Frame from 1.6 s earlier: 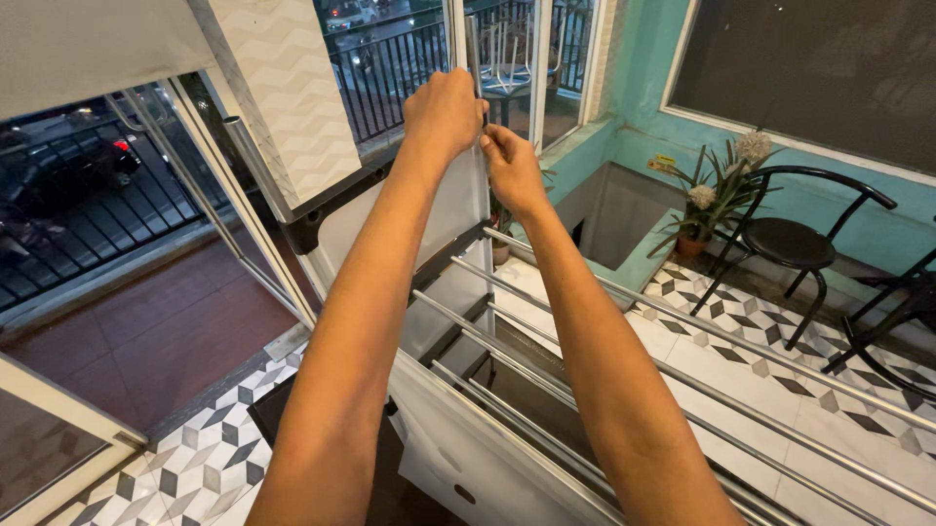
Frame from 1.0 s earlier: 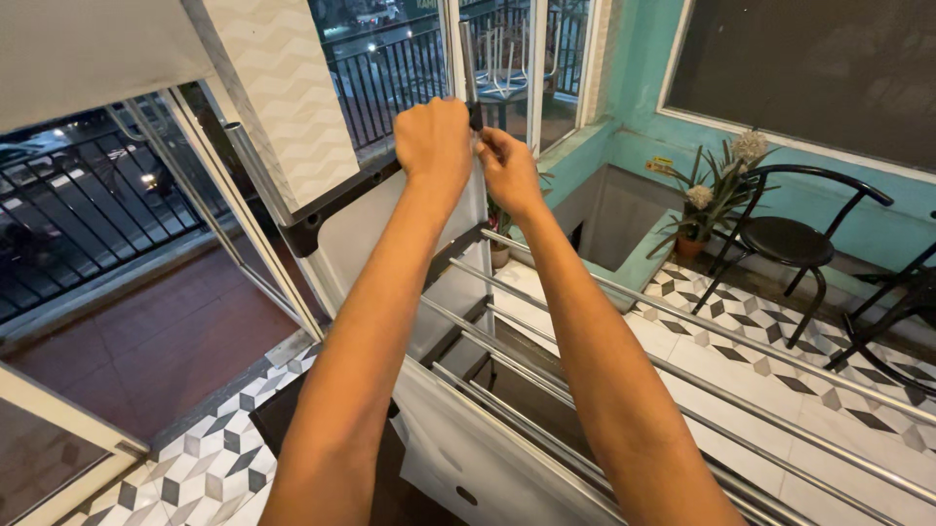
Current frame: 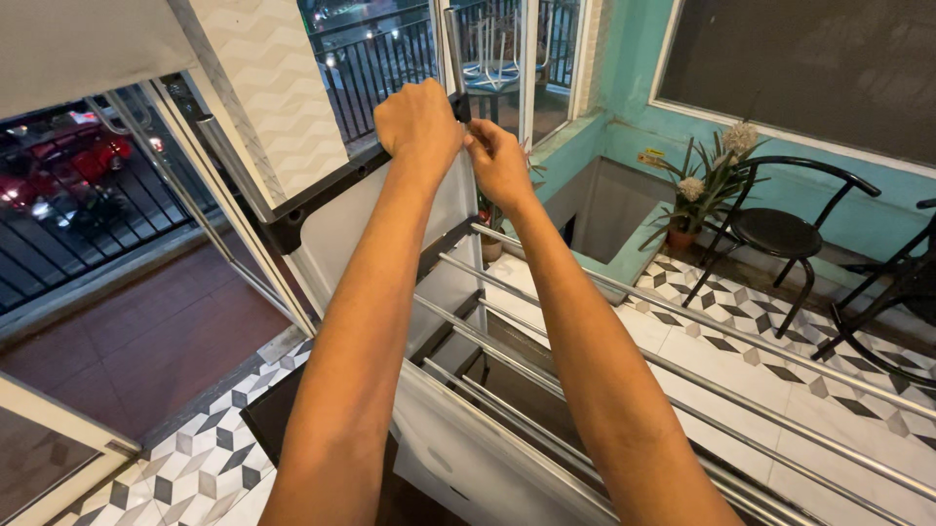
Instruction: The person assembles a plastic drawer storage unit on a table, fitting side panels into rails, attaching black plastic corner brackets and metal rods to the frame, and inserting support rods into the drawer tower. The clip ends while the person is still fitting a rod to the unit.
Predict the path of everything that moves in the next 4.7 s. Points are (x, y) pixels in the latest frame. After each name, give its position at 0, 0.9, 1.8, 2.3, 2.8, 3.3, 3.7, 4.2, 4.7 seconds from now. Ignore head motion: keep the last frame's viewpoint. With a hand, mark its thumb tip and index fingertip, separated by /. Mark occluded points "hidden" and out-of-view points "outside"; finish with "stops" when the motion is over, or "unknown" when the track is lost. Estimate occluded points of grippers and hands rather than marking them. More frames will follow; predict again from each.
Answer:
left hand: (459, 133)/(432, 114) (466, 184)/(445, 100) (445, 142)/(441, 88) (446, 139)/(442, 94) (444, 138)/(444, 93) (485, 83)/(457, 90) (485, 88)/(458, 81) (488, 88)/(463, 92) (435, 175)/(407, 108)
right hand: (467, 137)/(471, 124) (494, 141)/(460, 87) (492, 143)/(463, 86) (471, 142)/(471, 85) (480, 142)/(485, 88) (473, 137)/(475, 120) (472, 137)/(478, 131) (476, 135)/(474, 130) (472, 132)/(488, 82)

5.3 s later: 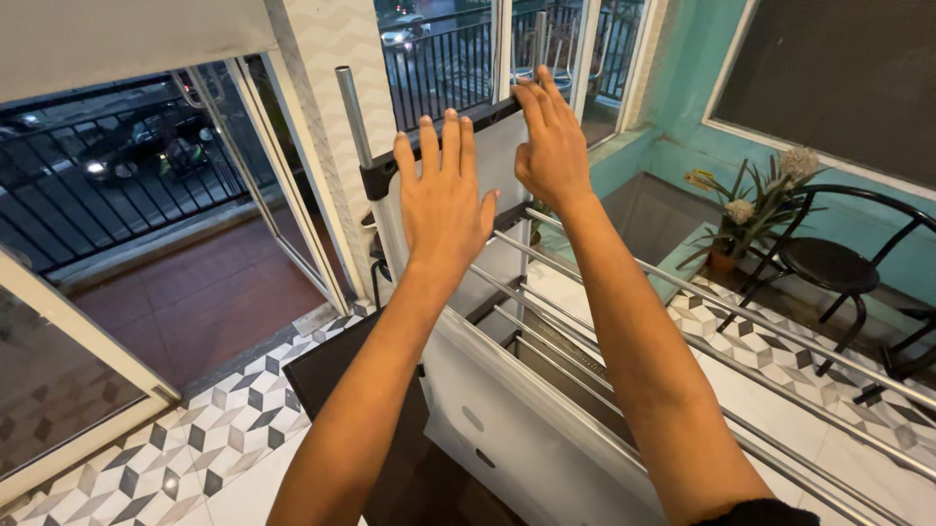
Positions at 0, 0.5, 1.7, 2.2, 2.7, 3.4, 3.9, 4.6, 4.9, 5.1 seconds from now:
left hand: (495, 194)/(461, 117) (488, 211)/(460, 125) (441, 237)/(387, 178) (444, 270)/(404, 219) (420, 231)/(378, 193) (435, 112)/(482, 97) (443, 116)/(493, 84) (526, 147)/(564, 113) (539, 194)/(571, 147) (563, 208)/(595, 168)
right hand: (537, 141)/(519, 87) (531, 154)/(520, 90) (478, 198)/(444, 121) (445, 251)/(449, 196) (484, 263)/(497, 223) (488, 159)/(523, 110) (469, 172)/(504, 121) (484, 190)/(508, 141) (475, 179)/(461, 134) (502, 180)/(496, 133)

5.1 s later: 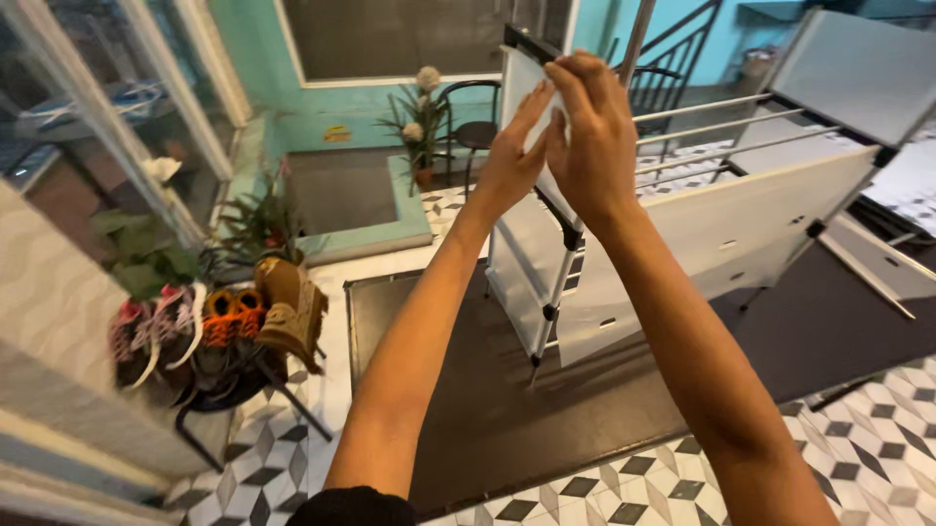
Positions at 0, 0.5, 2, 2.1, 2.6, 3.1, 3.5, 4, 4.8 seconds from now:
left hand: (555, 127)/(554, 83) (475, 105)/(473, 88) (483, 68)/(495, 61) (482, 67)/(493, 62) (480, 68)/(492, 64) (478, 68)/(490, 62) (478, 69)/(489, 61) (482, 69)/(490, 67) (480, 110)/(467, 85)
right hand: (562, 115)/(555, 70) (508, 61)/(502, 47) (489, 65)/(514, 16) (484, 63)/(513, 20) (486, 52)/(503, 30) (480, 52)/(497, 29) (485, 65)/(499, 32) (486, 71)/(501, 35) (498, 64)/(495, 50)

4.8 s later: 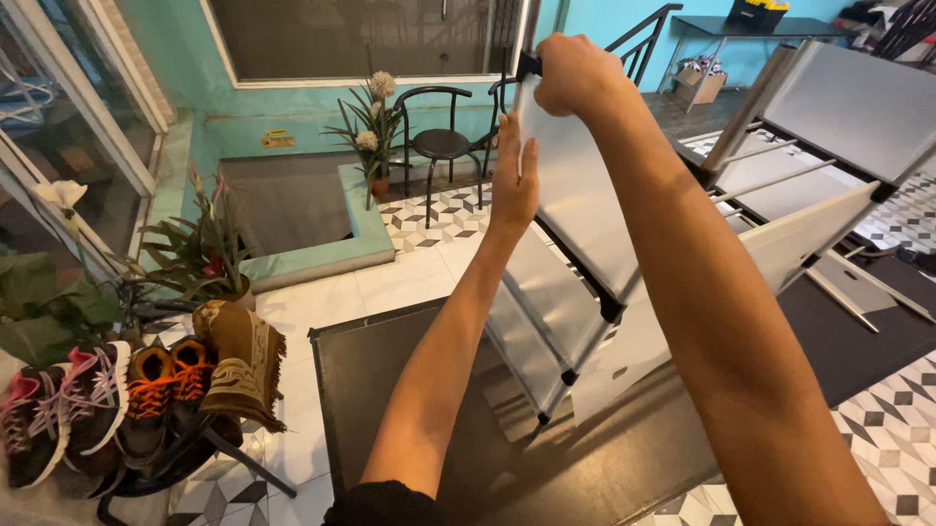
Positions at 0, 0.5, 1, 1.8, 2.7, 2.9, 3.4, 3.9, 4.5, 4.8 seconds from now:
left hand: (532, 143)/(512, 113) (574, 225)/(562, 191) (562, 387)/(547, 347) outside outside outside/(759, 513) (833, 486)/(822, 458) (864, 449)/(854, 423) (895, 402)/(875, 379) (900, 385)/(881, 364)
right hand: (558, 92)/(550, 75) (553, 177)/(554, 114) (536, 339)/(536, 292) outside/(571, 513) outside/(734, 516) outside/(783, 499) (866, 485)/(857, 463) (904, 448)/(900, 426) outside outside/(935, 372)

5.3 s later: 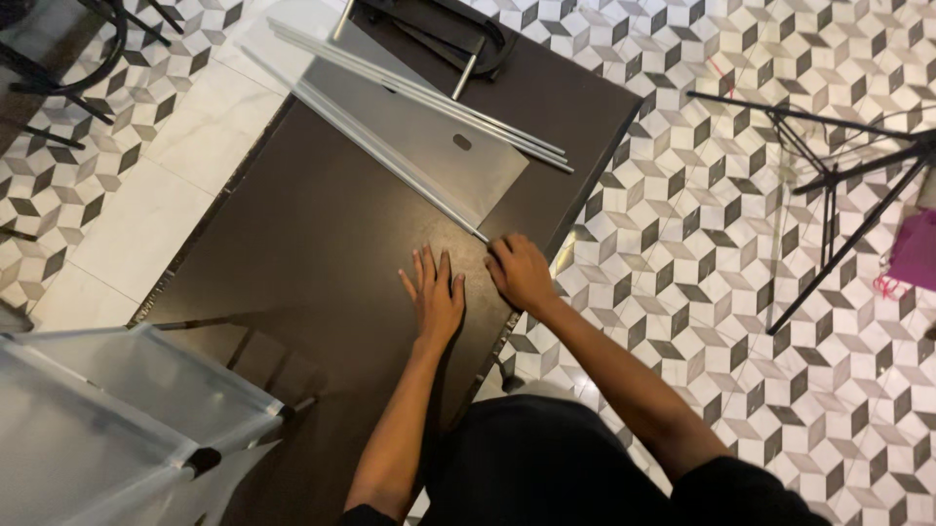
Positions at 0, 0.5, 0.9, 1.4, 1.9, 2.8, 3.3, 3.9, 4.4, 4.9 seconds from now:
translucent slotted panel with rod: (409, 129) (412, 123) (408, 114) (403, 127) (408, 140) (421, 143) (413, 155) (417, 151) (419, 148) (415, 181)
left hand: (461, 274)/(445, 250) (460, 265)/(450, 237) (465, 266)/(445, 241) (454, 218)/(457, 214) (461, 215)/(454, 198) (473, 216)/(462, 205) (472, 227)/(468, 219) (491, 231)/(489, 225) (489, 230)/(487, 225) (467, 249)/(457, 244)
right hand: (486, 259)/(491, 246) (477, 233)/(477, 212) (491, 227)/(488, 206) (519, 250)/(516, 239) (563, 264)/(537, 271) (568, 237)/(517, 265) (556, 240)/(515, 266) (555, 234)/(519, 252) (548, 235)/(517, 258) (539, 241)/(537, 225)

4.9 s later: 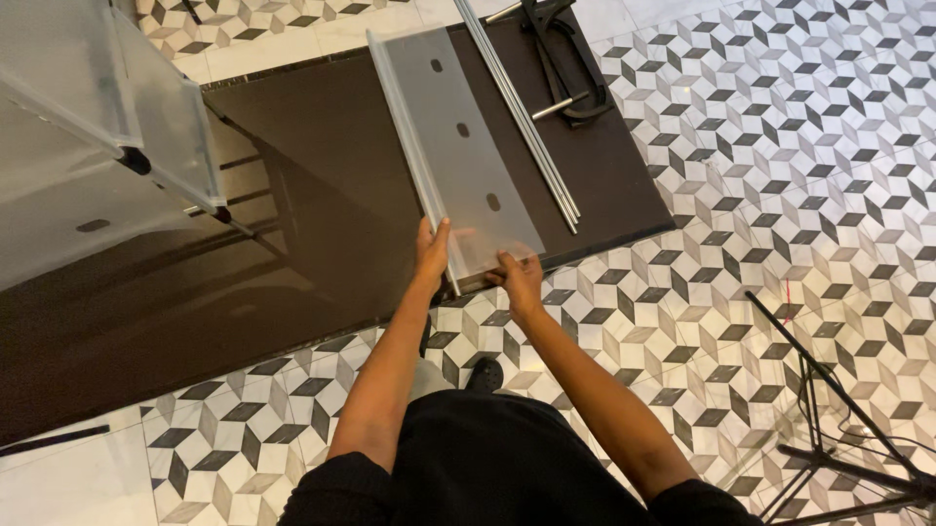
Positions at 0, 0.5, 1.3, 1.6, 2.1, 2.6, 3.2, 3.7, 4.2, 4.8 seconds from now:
translucent slotted panel with rod: (450, 153) (444, 152) (444, 137) (450, 137) (441, 127) (455, 120) stops
black bracket with two short metal tubes: (550, 61) (550, 61) (550, 61) (550, 61) (550, 61) (550, 61) (550, 61) (534, 52) (542, 42) (505, 48)
left hand: (446, 220)/(444, 216) (439, 240)/(421, 216) (446, 259)/(434, 226) (452, 252)/(439, 220) (463, 244)/(454, 210) (495, 205)/(481, 172) (537, 162)/(512, 132) (537, 167)/(510, 142) (537, 165)/(511, 142) (552, 104)/(525, 89)
right hand: (503, 253)/(513, 246) (502, 262)/(525, 235) (473, 258)/(476, 231) (477, 250)/(479, 224) (480, 227)/(483, 209) (503, 190)/(502, 171) (559, 116)/(552, 91) (555, 110)/(549, 90) (558, 89)/(554, 79) (552, 107)/(544, 93)

